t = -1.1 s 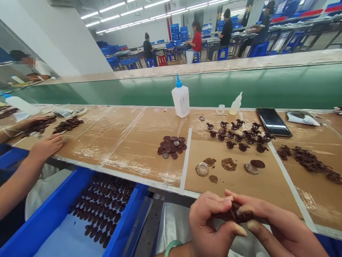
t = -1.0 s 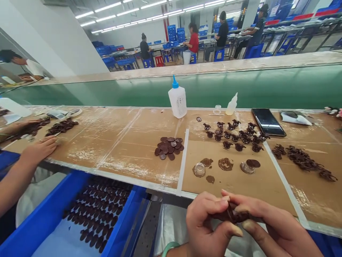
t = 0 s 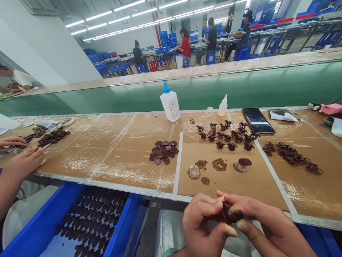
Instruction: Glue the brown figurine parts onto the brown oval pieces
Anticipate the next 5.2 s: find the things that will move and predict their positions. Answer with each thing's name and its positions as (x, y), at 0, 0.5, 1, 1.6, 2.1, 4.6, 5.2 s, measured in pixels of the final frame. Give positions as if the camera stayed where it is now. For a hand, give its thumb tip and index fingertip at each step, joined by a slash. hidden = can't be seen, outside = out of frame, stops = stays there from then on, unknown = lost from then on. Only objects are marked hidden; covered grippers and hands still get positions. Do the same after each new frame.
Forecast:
brown horse figurine: (235, 216) (232, 217) (232, 203) (231, 189) (272, 162) (250, 151) (250, 151)
brown oval base: (226, 213) (223, 214) (222, 212) (226, 194) (260, 160) (248, 153) (248, 153)
brown horse figurine: hidden hidden hidden hidden hidden (268, 177) (253, 197)
left hand: (238, 241)/(224, 210) (236, 239)/(221, 209) (234, 234)/(220, 206) (224, 201)/(221, 189) (205, 191)/(206, 188) (215, 197)/(220, 194) outside/(259, 243)

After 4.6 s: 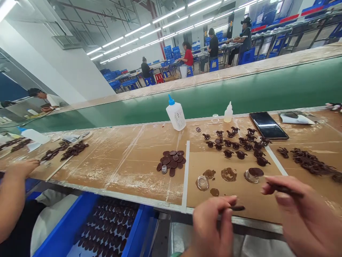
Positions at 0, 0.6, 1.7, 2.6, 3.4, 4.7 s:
brown horse figurine: (283, 189) (267, 212) (266, 167) stops
brown oval base: (237, 208) hidden (247, 224) (240, 222) (241, 222) (240, 219)
left hand: (226, 210)/(231, 207) outside (257, 251)/(245, 213) (254, 252)/(242, 213) (256, 255)/(242, 212) (253, 247)/(241, 211)
right hand: (276, 190)/(267, 181) (263, 214)/(250, 193) (265, 168)/(263, 169) (259, 170)/(261, 170) stops

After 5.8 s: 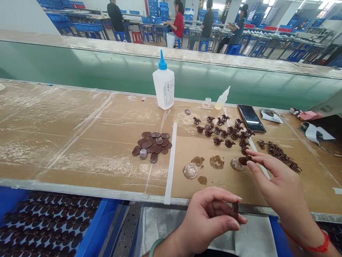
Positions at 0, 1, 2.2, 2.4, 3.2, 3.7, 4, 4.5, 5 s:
brown horse figurine: (250, 158) (247, 157) (251, 209) (252, 211) (248, 212) (252, 217) (260, 220) (265, 218) (256, 218)
brown oval base: (236, 210) (235, 209) (245, 214) (246, 215) (248, 216) (251, 220) (253, 220) (254, 217) (248, 218)
left hand: (247, 234)/(239, 202) (247, 234)/(236, 200) (260, 239)/(241, 203) (260, 238)/(241, 202) (265, 243)/(242, 206) (266, 245)/(245, 212) (267, 242)/(246, 213) (264, 241)/(245, 211) (265, 245)/(241, 211)
right hand: (249, 162)/(247, 161) (246, 160)/(244, 161) (253, 214)/(244, 212) (252, 215)/(243, 214) (251, 221)/(242, 211) (254, 227)/(250, 214) (260, 227)/(258, 220) (263, 221)/(258, 221) (256, 223)/(256, 219)

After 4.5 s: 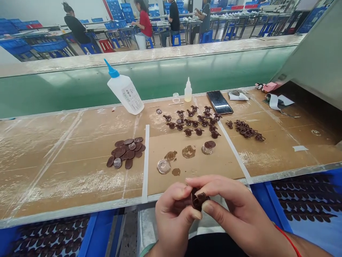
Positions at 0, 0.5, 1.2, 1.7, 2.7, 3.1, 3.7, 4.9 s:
left hand: (200, 219)/(190, 196) (201, 222)/(186, 198) (201, 230)/(186, 201) (203, 233)/(188, 202) (201, 234)/(187, 204) (201, 234)/(187, 205) (200, 237)/(187, 206) (198, 233)/(185, 207)
right hand: (200, 201)/(195, 202) (199, 204)/(193, 202) (202, 209)/(196, 200) (203, 212)/(196, 200) (200, 210)/(193, 201) (202, 215)/(195, 205) (200, 215)/(195, 204) (200, 213)/(193, 203)

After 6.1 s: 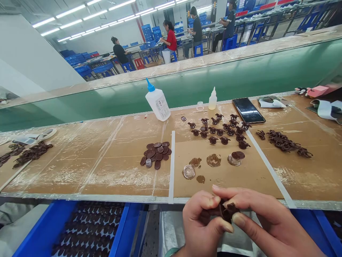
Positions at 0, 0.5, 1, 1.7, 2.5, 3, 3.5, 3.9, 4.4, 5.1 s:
brown horse figurine: (230, 208) (230, 203) (259, 146) (255, 149) (255, 149) (255, 149) (255, 149) (255, 149) hidden hidden
brown oval base: (224, 210) (225, 205) (256, 149) (252, 152) (252, 152) (252, 152) (252, 152) (252, 152) hidden hidden
brown horse figurine: hidden hidden hidden hidden (272, 138) (259, 143) (243, 151) (226, 158) (250, 147) (243, 150)
brown oval base: hidden hidden hidden hidden (146, 165) (139, 161) (192, 180) (228, 188) (230, 198) (215, 200)
left hand: (235, 235)/(219, 206) (230, 223)/(218, 197) (203, 188)/(206, 189) (154, 165)/(152, 157) (150, 166)/(151, 161) (144, 163)/(145, 163) (189, 175)/(186, 181) (228, 185)/(223, 190) (238, 211)/(228, 187) (221, 205)/(220, 194)
right hand: (233, 218)/(227, 206) (232, 208)/(223, 199) (261, 149)/(258, 151) (289, 140)/(282, 140) (266, 134)/(263, 130) unknown

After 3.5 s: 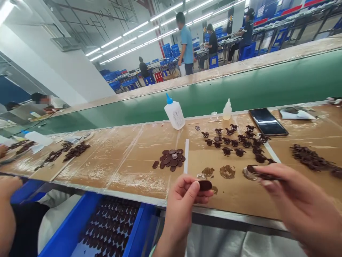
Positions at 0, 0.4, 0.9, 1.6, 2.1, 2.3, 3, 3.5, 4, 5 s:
brown horse figurine: (258, 163) (238, 169) (265, 160) (260, 162) (255, 162) (255, 162) (253, 163) (255, 164) (258, 162) (254, 164)
brown oval base: (204, 186) (240, 198) (242, 209) (227, 208) (225, 204) (224, 203) (224, 203) (224, 202) stops
left hand: (201, 180)/(198, 186) (240, 195)/(235, 200) (250, 223)/(241, 197) (233, 214)/(231, 203) (233, 214)/(230, 198) (231, 213)/(229, 197) (231, 215)/(230, 197) (233, 218)/(227, 195) stops

